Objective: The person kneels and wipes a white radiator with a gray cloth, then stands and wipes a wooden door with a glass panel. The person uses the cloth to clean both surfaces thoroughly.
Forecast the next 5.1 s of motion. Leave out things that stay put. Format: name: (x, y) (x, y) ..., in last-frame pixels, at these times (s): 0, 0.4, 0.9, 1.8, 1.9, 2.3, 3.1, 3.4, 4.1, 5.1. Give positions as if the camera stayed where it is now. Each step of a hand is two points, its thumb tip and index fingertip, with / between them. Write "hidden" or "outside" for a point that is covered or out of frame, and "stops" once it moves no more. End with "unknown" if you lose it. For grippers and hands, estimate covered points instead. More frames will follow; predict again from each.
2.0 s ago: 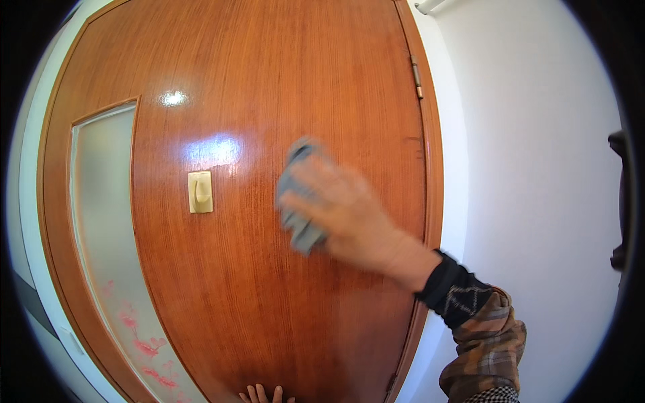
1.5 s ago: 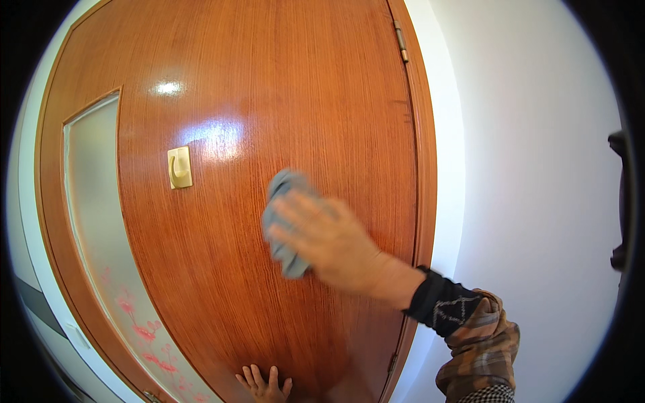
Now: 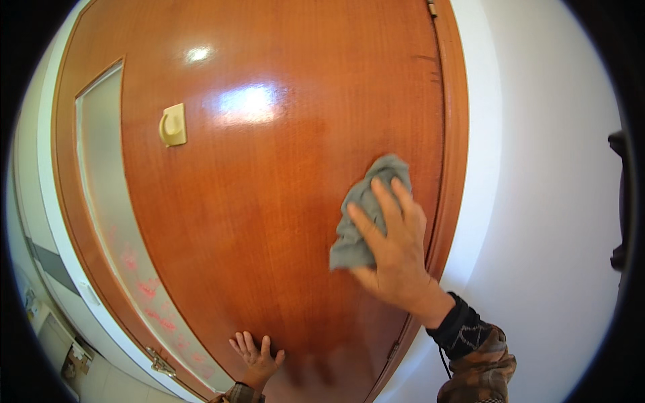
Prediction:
gray cloth: (369, 212) (360, 136) (219, 185) outside outside (188, 1) (251, 165) (251, 180) (187, 276) (113, 166)
left hand: (280, 350)/(265, 335) (289, 350)/(277, 335) (261, 343)/(256, 327) (269, 347)/(265, 331) (269, 346)/(265, 330) (267, 344)/(263, 327) (262, 345)/(258, 330) (260, 347)/(255, 332) (234, 363)/(233, 348) (136, 293)/(124, 274)
right hand: (367, 249)/(359, 207) (358, 169)/(336, 131) (236, 216)/(205, 194) outside outside (180, 21)/(174, 8) (260, 198)/(241, 163) (253, 221)/(244, 183) (193, 291)/(172, 272) (121, 175)/(107, 161)

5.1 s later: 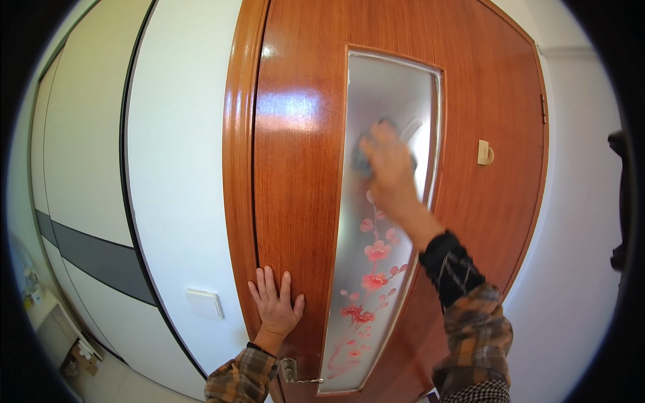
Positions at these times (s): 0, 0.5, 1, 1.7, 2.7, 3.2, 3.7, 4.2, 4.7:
gray cloth: (371, 151) (387, 117) (449, 37) (306, 33) (302, 72) (273, 139) (298, 172) (298, 182) (390, 169)
right hand: (378, 163)/(366, 142) (397, 131)/(385, 113) (436, 33)/(444, 33) (316, 52)/(302, 27) (311, 96)/(292, 73) (286, 170)/(264, 146) (307, 202)/(292, 175) (311, 210)/(290, 186) (390, 196)/(377, 169)

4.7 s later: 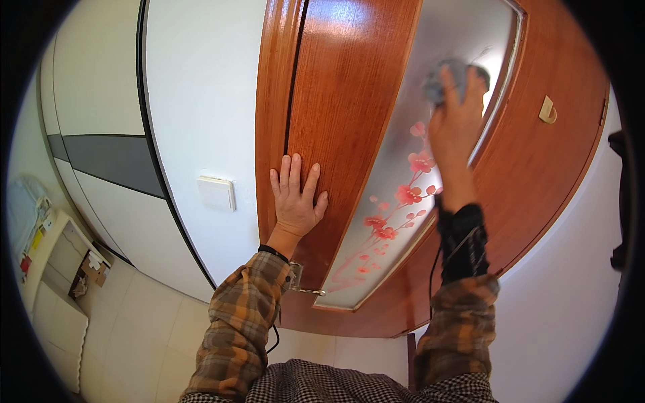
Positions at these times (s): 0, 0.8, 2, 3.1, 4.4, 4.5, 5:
gray cloth: (453, 82) (398, 219) (335, 191) (282, 224) (309, 255) (321, 231) (343, 257)
right hand: (445, 110)/(440, 76) (395, 228)/(392, 205) (345, 209)/(335, 182) (277, 237)/(270, 216) (302, 263)/(300, 245) (316, 250)/(311, 232) (342, 269)/(345, 251)

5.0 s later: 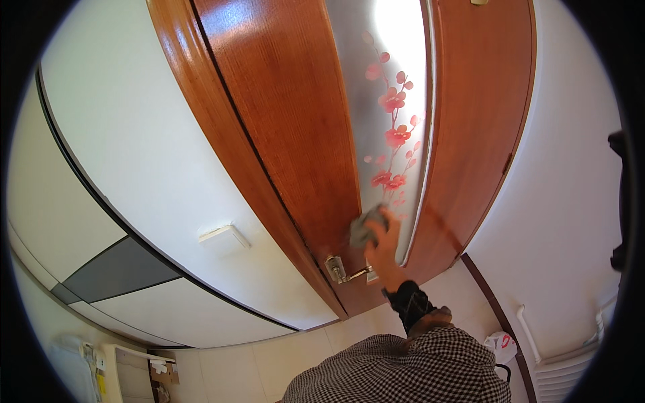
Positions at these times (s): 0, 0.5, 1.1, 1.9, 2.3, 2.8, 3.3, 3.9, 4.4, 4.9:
gray cloth: (369, 227) (387, 233) (396, 205) (392, 215) (389, 229) (454, 142) (446, 190) (449, 159) (233, 310) (195, 345)
right hand: (375, 238)/(368, 220) (383, 238)/(384, 218) (391, 213)/(397, 189) (383, 226)/(395, 202) (379, 235)/(392, 217) (452, 156)/(465, 128) (443, 198)/(452, 184) (447, 161)/(453, 149) (242, 327)/(234, 306) (201, 338)/(192, 336)

